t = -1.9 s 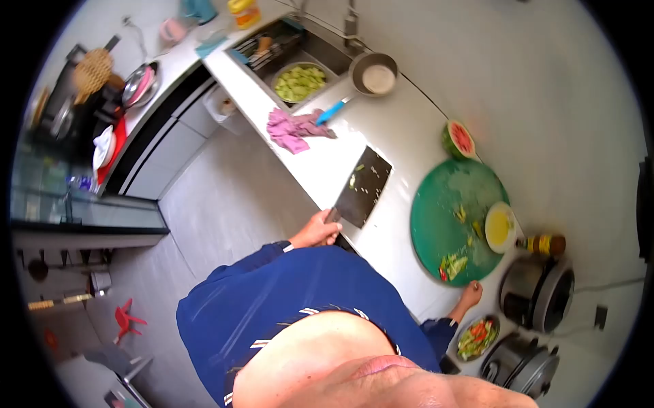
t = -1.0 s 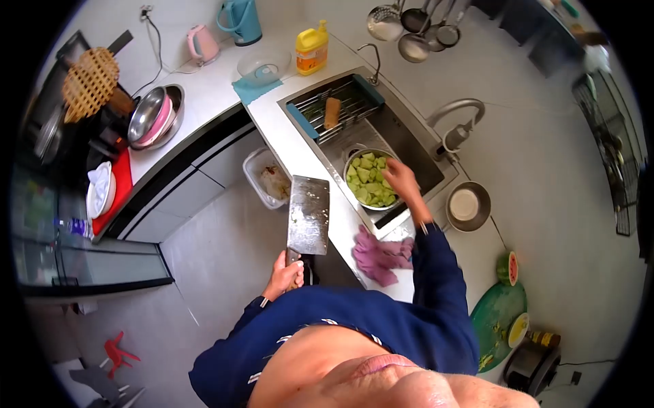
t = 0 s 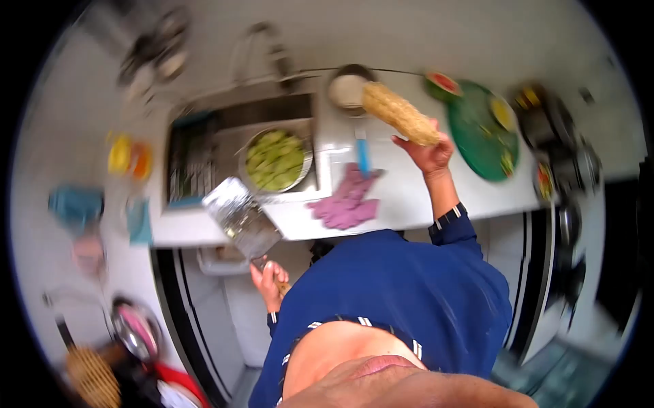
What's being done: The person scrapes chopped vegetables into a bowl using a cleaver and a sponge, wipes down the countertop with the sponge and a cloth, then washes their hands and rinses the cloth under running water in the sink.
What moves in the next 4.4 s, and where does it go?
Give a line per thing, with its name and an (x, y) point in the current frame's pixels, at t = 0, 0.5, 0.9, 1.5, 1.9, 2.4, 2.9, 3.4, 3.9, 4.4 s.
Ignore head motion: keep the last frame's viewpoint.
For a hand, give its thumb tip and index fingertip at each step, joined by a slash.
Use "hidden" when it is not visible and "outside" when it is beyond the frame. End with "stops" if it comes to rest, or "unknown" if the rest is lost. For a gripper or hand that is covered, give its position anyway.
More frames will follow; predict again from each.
cleaver with wooden handle: (244, 220) (440, 164) (476, 147) (476, 130) (475, 125) (480, 136) (490, 143) (500, 147) (496, 151) (491, 142)
tan loofah sponge: (400, 113) (487, 157) (508, 152) (492, 136) (488, 130) (512, 163) (503, 153) stops
pile of chopped green and red vegetables: (503, 165) (503, 165) (503, 165) (503, 165) (503, 165) (503, 165) (490, 153) (501, 153) (498, 153) (494, 153)
left hand: (270, 263)/(264, 257) (438, 205)/(434, 202) (474, 174)/(470, 173) (475, 153)/(471, 151) (472, 146)/(468, 144) (474, 156)/(469, 154) (485, 168)/(479, 165) (494, 172)/(488, 164) (489, 174)/(486, 167) (486, 165)/(479, 162)
right hand: (440, 134)/(432, 131) (493, 169)/(494, 169) (514, 161)/(521, 153) (499, 144)/(498, 133) (496, 138)/(495, 128) (511, 171)/(517, 161) (506, 157)/(511, 150) (504, 166)/(512, 158) stops

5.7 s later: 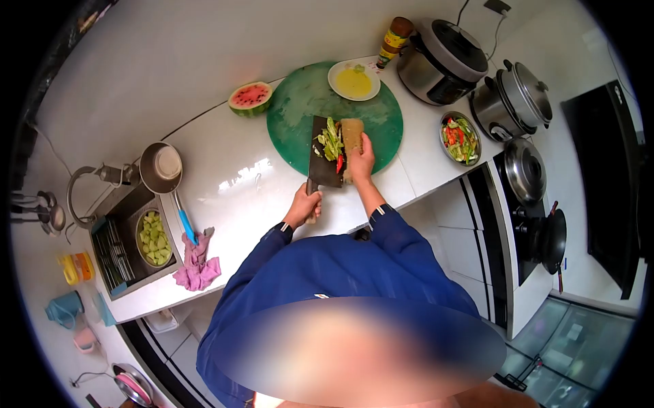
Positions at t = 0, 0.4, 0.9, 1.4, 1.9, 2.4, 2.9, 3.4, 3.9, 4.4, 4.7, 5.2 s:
cleaver with wooden handle: (324, 157) (408, 148) (468, 140) (469, 142) (465, 144) (449, 156) (370, 195) (292, 242) (274, 257) (273, 238) (295, 227) (319, 229)
tan loofah sponge: (353, 141) (447, 148) (469, 136) (487, 129) (494, 125) (469, 123) (416, 135) (391, 148) (332, 112) (309, 182) (417, 159) (381, 197)
pile of chopped green and red vegetables: (331, 144) (412, 135) (479, 135) hidden hidden hidden hidden hidden hidden hidden hidden hidden
left hand: (322, 193)/(318, 191) (395, 178)/(389, 175) (465, 166)/(461, 165) (462, 170)/(456, 168) (454, 175)/(449, 170) (423, 185)/(425, 179) (385, 242)/(375, 237) (316, 278)/(312, 272) (301, 291)/(295, 286) (298, 270)/(294, 266) (312, 263)/(310, 259) (332, 266)/(329, 264)
right hand: (356, 148)/(363, 133) (452, 151)/(458, 144) (472, 151)/(477, 138) (488, 140)/(494, 129) (495, 136)/(500, 126) (478, 130)/(476, 119) (423, 141)/(423, 130) (402, 152)/(399, 138) (344, 120)/(338, 106) (328, 174)/(315, 175) (422, 163)/(422, 151) (384, 201)/(386, 187)

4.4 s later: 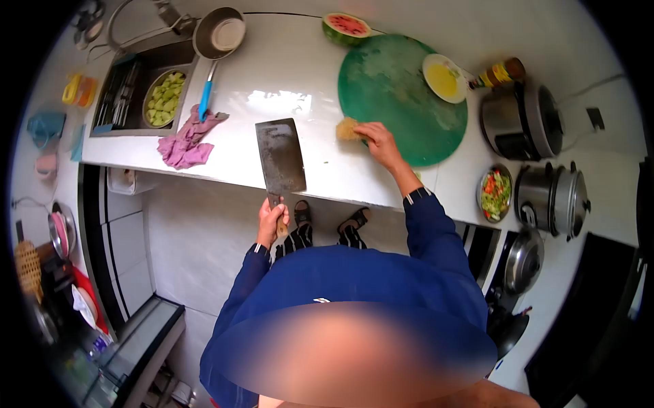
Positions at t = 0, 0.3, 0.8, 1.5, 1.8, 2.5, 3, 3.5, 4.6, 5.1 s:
cleaver with wooden handle: (280, 159) (308, 163) (329, 179) (357, 187) (466, 203) (488, 220) (435, 226) (246, 217) (305, 152) (309, 146)
tan loofah sponge: (350, 130) (453, 182) (403, 191) (400, 189) (466, 217) (500, 217) (468, 175) (419, 178) (463, 177) (428, 178)
small green vegetable strip: (418, 174) (418, 174) (418, 174) (364, 158) (450, 169) hidden hidden hidden hidden hidden
left hand: (282, 205)/(281, 199) (300, 208)/(300, 203) (318, 222)/(315, 219) (336, 230)/(336, 224) (430, 236)/(430, 228) (459, 229)/(465, 225) (390, 252)/(396, 246) (250, 274)/(241, 265) (285, 213)/(276, 195) (292, 208)/(285, 190)
right hand: (373, 135)/(361, 126) (456, 189)/(462, 178) (403, 196)/(413, 185) (404, 195)/(413, 181) (464, 236)/(472, 227) (502, 226)/(509, 219) (476, 183)/(478, 170) (416, 186)/(418, 176) (461, 189)/(469, 178) (436, 189)/(438, 176)

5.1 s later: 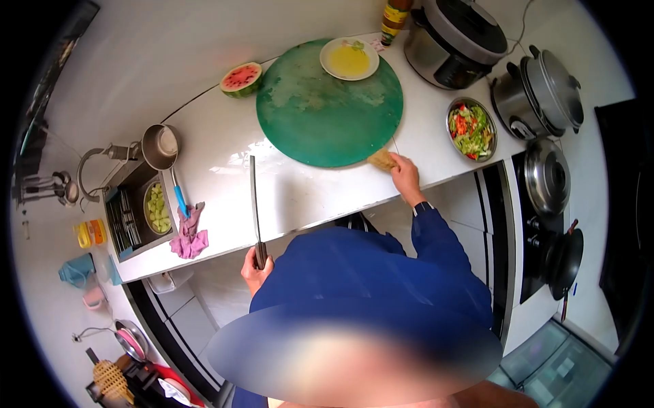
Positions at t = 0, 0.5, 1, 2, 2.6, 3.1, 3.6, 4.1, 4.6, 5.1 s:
cleaver with wooden handle: (254, 204) (242, 213) (244, 229) (254, 229) (227, 235) (206, 239) (218, 232) (180, 238) (151, 237) (139, 220)
tan loofah sponge: (383, 161) (352, 117) (342, 76) (303, 167) (355, 177) (416, 198) (287, 195) (299, 185) (289, 205) (165, 200)
left hand: (267, 256)/(255, 246) (256, 267)/(244, 259) (265, 274)/(253, 270) (275, 271)/(262, 267) (230, 278)/(221, 269) (211, 282)/(202, 273) (231, 281)/(219, 271) (193, 280)/(184, 272) (159, 276)/(160, 268) (151, 253)/(153, 251)
right hand: (397, 166)/(393, 153) (358, 122)/(359, 109) (346, 84)/(349, 73) (321, 167)/(307, 160) (365, 186)/(359, 176) (419, 197)/(429, 192) (291, 195)/(292, 179) (295, 186)/(301, 174) (286, 206)/(295, 192) (176, 206)/(160, 195)

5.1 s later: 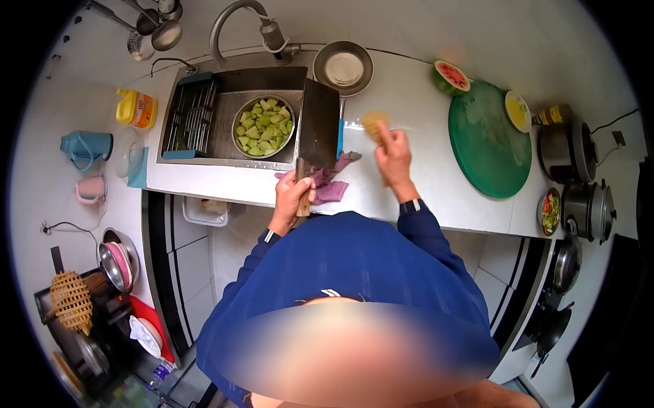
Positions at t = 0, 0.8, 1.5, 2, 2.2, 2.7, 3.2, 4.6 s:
cleaver with wooden handle: (318, 129) (290, 122) (312, 166) (436, 112) (488, 112) (510, 102) (507, 90) (503, 89)
tan loofah sponge: (377, 133) (341, 135) (378, 127) (463, 188) (473, 202) (481, 202) (509, 153) (418, 119)
left hand: (309, 179)/(310, 177) (278, 190)/(267, 170) (270, 219)/(273, 199) (418, 168)/(427, 136) (479, 120)/(499, 117) (528, 79)/(526, 83) (523, 72)/(526, 73) (343, 137)/(331, 122)
right hand: (383, 147)/(379, 124) (350, 143)/(342, 131) (383, 132)/(381, 126) (467, 187)/(472, 177) (476, 201)/(480, 190) (483, 205)/(487, 193) (511, 153)/(516, 144) (421, 118)/(423, 111)

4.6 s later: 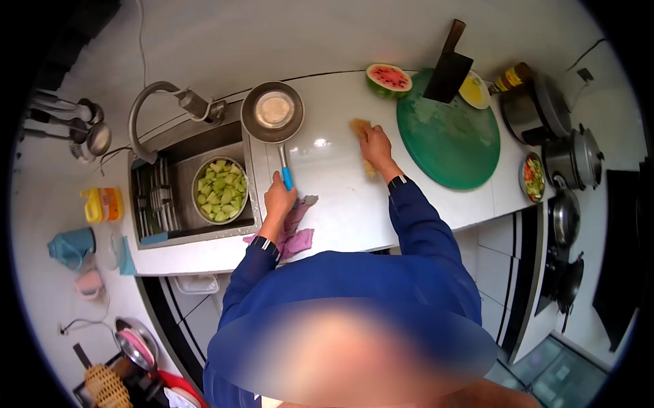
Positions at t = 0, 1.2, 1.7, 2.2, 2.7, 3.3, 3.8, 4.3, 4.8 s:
tan loofah sponge: (364, 140) (342, 123) (320, 149) (326, 149) (385, 125) (381, 162) (363, 192) (433, 229) (397, 180)
steel saucepan with blue handle: (273, 113) (239, 158) (245, 154) (234, 159) (237, 159) (251, 145) (243, 149) (234, 160) (259, 141)
left hand: (292, 187)/(277, 174) (248, 242)/(245, 233) (244, 240)/(242, 230) (239, 243)/(237, 233) (243, 244)/(240, 234) (254, 238)/(249, 225) (241, 237)/(240, 225) (239, 247)/(236, 237) (253, 232)/(251, 222)
right hand: (367, 138)/(367, 130) (354, 130)/(349, 122) (334, 157)/(327, 145) (343, 157)/(339, 146) (385, 121)/(389, 110) (380, 158)/(386, 154) (362, 189)/(373, 178) (435, 228)/(449, 221) (398, 179)/(408, 170)

